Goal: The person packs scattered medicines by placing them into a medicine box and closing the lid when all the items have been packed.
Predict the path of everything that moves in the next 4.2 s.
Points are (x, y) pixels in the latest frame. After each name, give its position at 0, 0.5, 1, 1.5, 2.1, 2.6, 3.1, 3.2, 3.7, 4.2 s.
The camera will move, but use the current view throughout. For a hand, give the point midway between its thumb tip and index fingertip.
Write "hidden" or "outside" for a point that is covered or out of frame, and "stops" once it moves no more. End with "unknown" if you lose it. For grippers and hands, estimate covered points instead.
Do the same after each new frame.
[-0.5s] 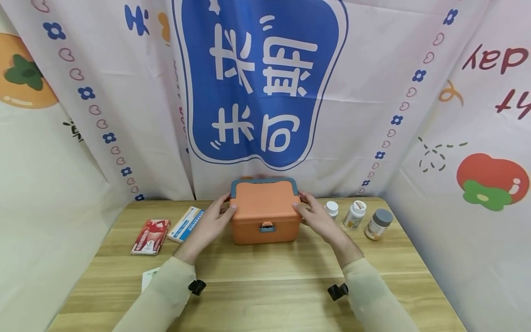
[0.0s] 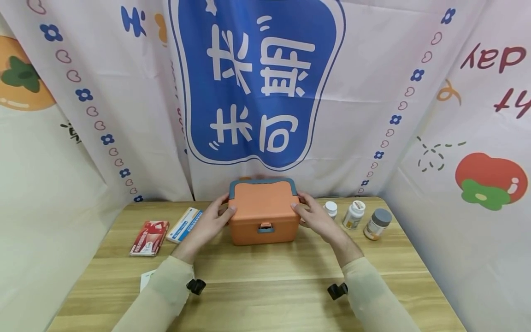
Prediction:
orange medicine box with hinged lid: (264, 215) (263, 216) (263, 219) (263, 224) (263, 230) stops
left hand: (226, 198) (226, 199) (225, 202) (225, 208) (224, 213) (221, 214) (219, 218) stops
right hand: (287, 197) (287, 199) (287, 203) (287, 208) (288, 213) (289, 211) (291, 214) stops

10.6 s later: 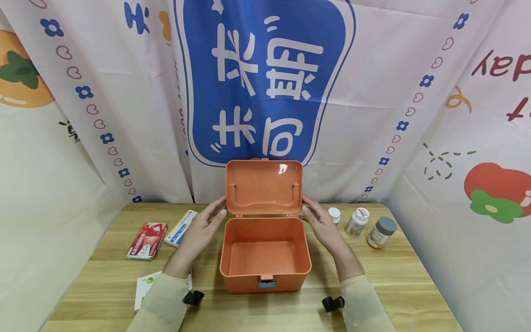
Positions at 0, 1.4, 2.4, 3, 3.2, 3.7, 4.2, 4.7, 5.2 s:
left hand: (219, 202) (220, 206) (222, 210) (223, 211) (226, 215) (226, 218) stops
right hand: (295, 202) (292, 203) (291, 207) (292, 208) (293, 208) (293, 208) (297, 207) (312, 200) (322, 199)

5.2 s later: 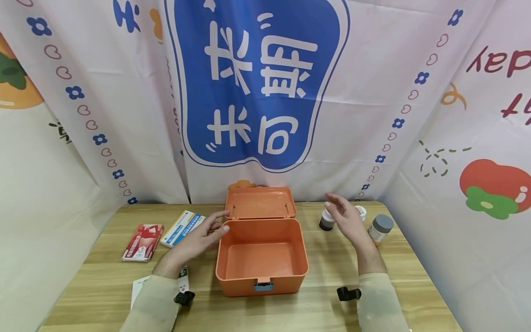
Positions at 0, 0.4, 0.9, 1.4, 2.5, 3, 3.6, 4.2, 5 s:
dark purple bottle with white cap: (327, 219) (327, 219) (324, 218) (323, 219) (320, 216) (319, 209) (315, 206) (310, 207) (293, 218)
right hand: (319, 198) (319, 199) (315, 206) (313, 210) (315, 208) (314, 202) (313, 199) (307, 201) (291, 211)

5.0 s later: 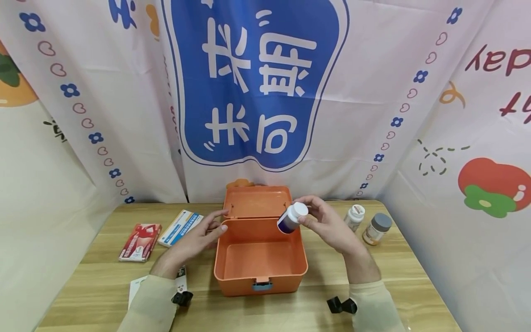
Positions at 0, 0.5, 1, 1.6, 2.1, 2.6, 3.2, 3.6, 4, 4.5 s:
dark purple bottle with white cap: (292, 218) (286, 220) (278, 225) (275, 235) (273, 241) stops
right hand: (290, 210) (282, 214) (271, 221) (267, 232) (266, 239) (265, 242) (264, 228) (270, 214) (281, 203) (292, 196)

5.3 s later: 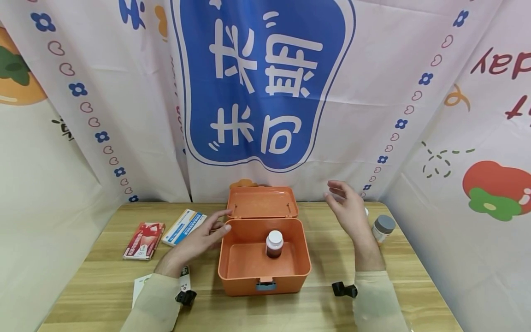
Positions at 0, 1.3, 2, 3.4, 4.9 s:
white pill bottle with orange markings: (366, 213) (366, 213) (366, 213) (342, 219) (330, 206)
right hand: (319, 187) (345, 190) (346, 194) (333, 207) (324, 199)

